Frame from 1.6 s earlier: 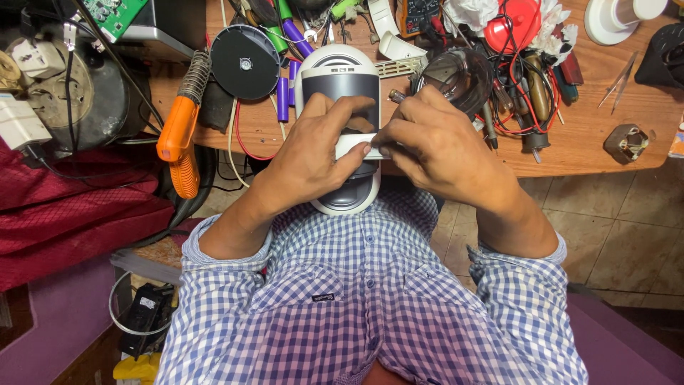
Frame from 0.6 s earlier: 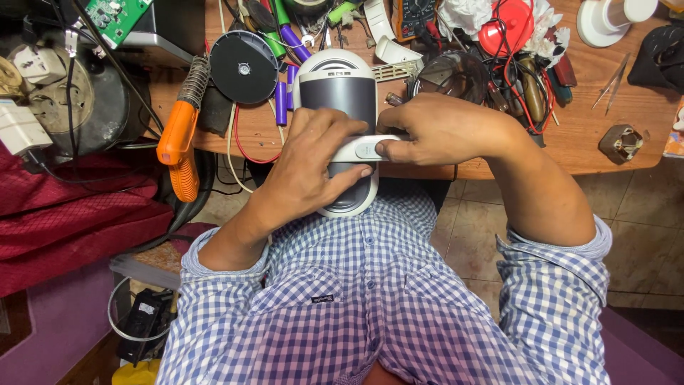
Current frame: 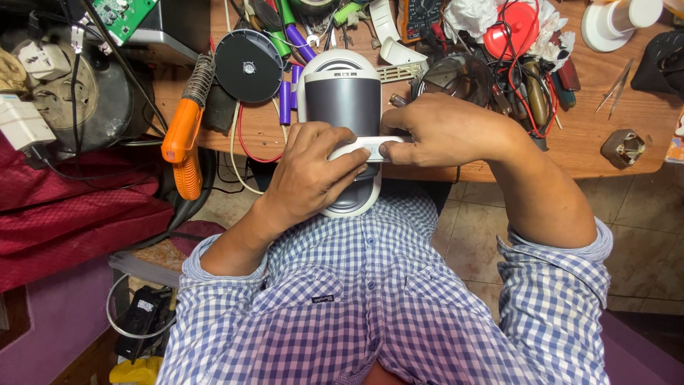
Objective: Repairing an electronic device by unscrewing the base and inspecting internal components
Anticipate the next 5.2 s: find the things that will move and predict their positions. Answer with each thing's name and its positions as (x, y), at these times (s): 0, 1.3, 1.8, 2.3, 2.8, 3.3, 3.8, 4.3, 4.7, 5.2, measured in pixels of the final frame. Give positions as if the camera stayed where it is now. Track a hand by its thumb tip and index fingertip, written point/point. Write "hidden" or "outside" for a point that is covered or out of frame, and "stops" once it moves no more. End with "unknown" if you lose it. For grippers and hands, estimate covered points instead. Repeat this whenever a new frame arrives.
left hand: (364, 166)/(368, 155) (359, 167)/(364, 157) (360, 163)/(359, 160) (361, 163)/(360, 154) (363, 161)/(366, 145) (365, 157)/(368, 147) (364, 150)/(366, 151) stops
right hand: (388, 148)/(402, 146) (386, 149)/(394, 146) (379, 149)/(391, 145) (381, 160)/(381, 138) (384, 163)/(383, 145) (381, 161)/(383, 147) (390, 153)/(387, 149) (398, 141)/(404, 150) (384, 149)/(394, 152) (387, 149)/(391, 153)

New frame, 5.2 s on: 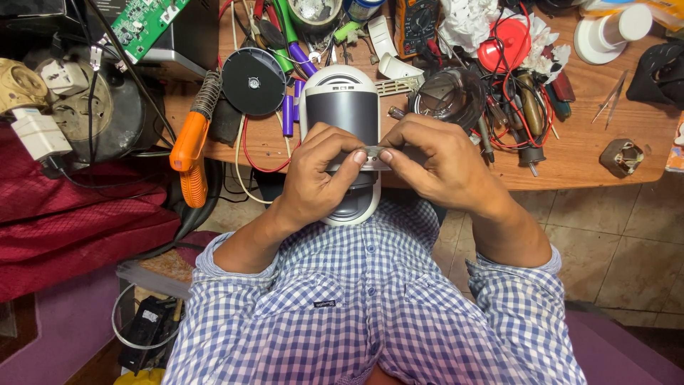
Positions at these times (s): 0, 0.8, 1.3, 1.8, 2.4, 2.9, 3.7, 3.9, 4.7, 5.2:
white and grey handheld vacuum cleaner: (342, 137) (342, 137) (340, 134) (328, 162) (346, 170) (357, 160) (368, 135) (353, 146) (338, 133) (334, 169)
small oval grey button cover: (372, 152) (410, 118) (431, 100) stops
left hand: (362, 152)/(367, 153) (337, 143)/(338, 130) (300, 124)/(291, 105) (278, 117)/(294, 111) (309, 134)/(306, 111) (267, 146)/(312, 93) (275, 173)/(294, 106) (287, 147)/(304, 111) (300, 137)/(305, 116) (297, 163)/(293, 127)
right hand: (384, 152)/(388, 155) (463, 92)/(460, 82) (400, 168)/(402, 149) (402, 219)/(398, 191) (389, 229)/(395, 196) (394, 226)/(400, 212) (404, 208)/(410, 191) (398, 210)/(400, 189) (418, 157)/(492, 96) (475, 226)/(442, 184)

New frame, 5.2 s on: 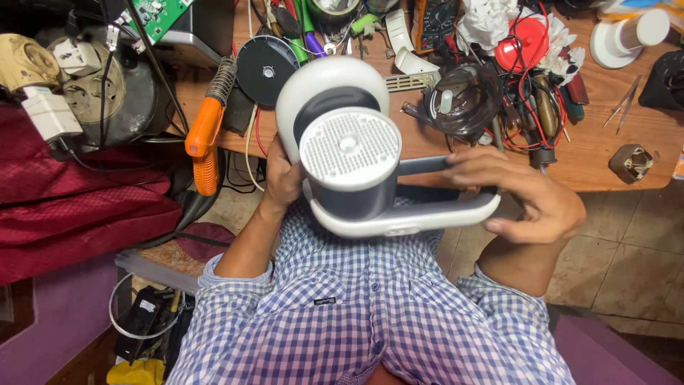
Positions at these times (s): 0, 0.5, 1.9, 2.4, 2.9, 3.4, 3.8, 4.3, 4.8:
white and grey handheld vacuum cleaner: (348, 166) (359, 195) (370, 200) (372, 161) (374, 155) (374, 148) (373, 146) (376, 146) (372, 140)
black foam filter disc: (267, 71) (267, 71) (300, 67) (450, 34) (436, 140) (394, 159) (389, 156) (388, 161) (384, 155)
left hand: (310, 158)/(307, 122) (313, 191)/(312, 139) (324, 193)/(321, 147) (322, 170)/(305, 120) (330, 172)/(304, 129) (330, 169)/(303, 125) (328, 169)/(300, 124) (335, 170)/(308, 126) (327, 166)/(300, 121)
right hand: (490, 228)/(458, 184) (303, 71)/(302, 46) (310, 64)/(325, 47) (460, 29)/outside (451, 140)/(459, 94) (400, 154)/(409, 120) (403, 172)/(402, 134) (389, 189)/(376, 160) (409, 196)/(415, 181)

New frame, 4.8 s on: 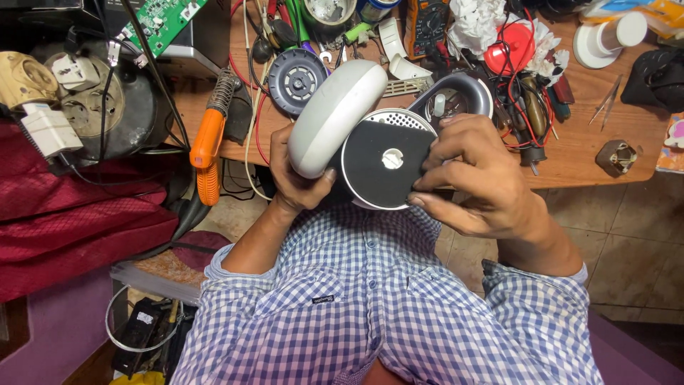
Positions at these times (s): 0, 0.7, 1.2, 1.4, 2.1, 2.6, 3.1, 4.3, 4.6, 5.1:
black foam filter disc: (390, 161) (392, 160) (445, 142) (499, 103) (428, 144) (401, 161) (401, 165) (390, 158) stops
left hand: (328, 171)/(300, 129) (327, 170)/(298, 128) (332, 175)/(304, 134) (329, 179)/(302, 137) (328, 173)/(298, 132) (329, 182)/(293, 142) (346, 192)/(305, 149) (350, 215)/(346, 136) (345, 197)/(351, 157) (352, 187)/(374, 158)
right hand: (413, 199)/(419, 185) (427, 184)/(426, 140) (480, 126)/(493, 88) (535, 77)/(565, 32) (420, 130)/(401, 107) (415, 174)/(423, 132) (410, 156)/(418, 141) (401, 220)/(405, 142) (382, 196)/(372, 153) (394, 207)/(397, 171)

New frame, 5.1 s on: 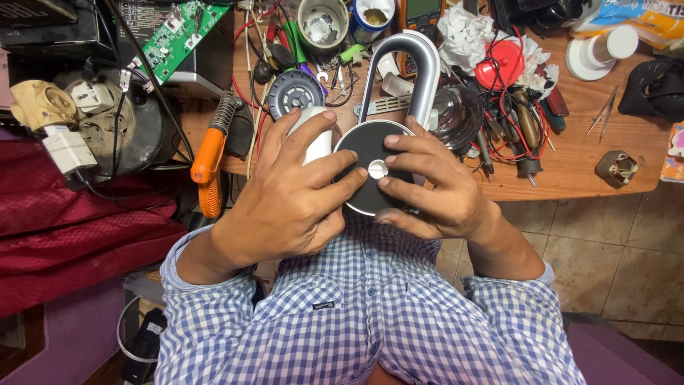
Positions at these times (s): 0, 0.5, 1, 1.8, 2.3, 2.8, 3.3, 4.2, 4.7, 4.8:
white and grey handheld vacuum cleaner: (366, 156) (364, 155) (365, 158) (367, 161) (361, 202) (359, 201) (356, 188) (366, 159) stops
black foam filter disc: (376, 168) (373, 166) (375, 170) (380, 172) (370, 228) (370, 227) (367, 208) (347, 172) (356, 169) (358, 168)
round grey cap with white centre: (295, 96) (295, 96) (295, 96) (295, 96) (295, 96) (297, 103) (319, 51) (396, 162) (389, 163) (387, 163)
left hand: (341, 200)/(361, 173) (333, 192)/(346, 181) (336, 193)/(351, 180) (346, 201)/(349, 172) (323, 246)/(334, 240) (324, 241)/(338, 239) (319, 225)/(333, 217) (343, 196)/(350, 168) (342, 191)/(345, 154) (339, 191)/(345, 154)
right hand: (382, 219)/(385, 185) (383, 215)/(386, 197) (391, 230)/(391, 193) (404, 227)/(399, 201) (350, 90)/(334, 80) (325, 96)/(325, 102) (356, 74)/(358, 55) (439, 142)/(422, 104) (405, 194)/(418, 108) (395, 241)/(400, 114)

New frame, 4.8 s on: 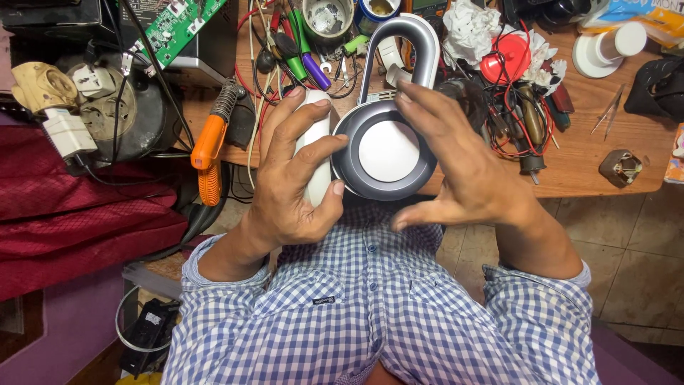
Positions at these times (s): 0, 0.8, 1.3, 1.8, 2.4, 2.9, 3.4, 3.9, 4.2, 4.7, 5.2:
black foam filter disc: (357, 157) (373, 152) (378, 151) (377, 151) (376, 153) hidden hidden hidden hidden (374, 152) (375, 149)
round grey cap with white centre: (387, 151) (472, 68) (475, 67) (473, 66) (471, 70) (396, 144) (376, 150) (372, 150) (378, 146) (457, 73) (456, 72)
left hand: (338, 179)/(345, 142) (329, 180)/(339, 140) (333, 178)/(342, 140) (332, 177)/(341, 139) (332, 179)/(341, 141) (332, 177)/(329, 120) stops
right hand: (393, 232)/(401, 101) (549, 65)/(460, 40) (550, 66)/(457, 44) (547, 67)/(459, 42) (547, 68)/(455, 45) (398, 211)/(401, 110) (380, 213)/(369, 123) (378, 211)/(366, 124) (380, 207)/(374, 119) (537, 67)/(443, 37) (536, 67)/(440, 38)

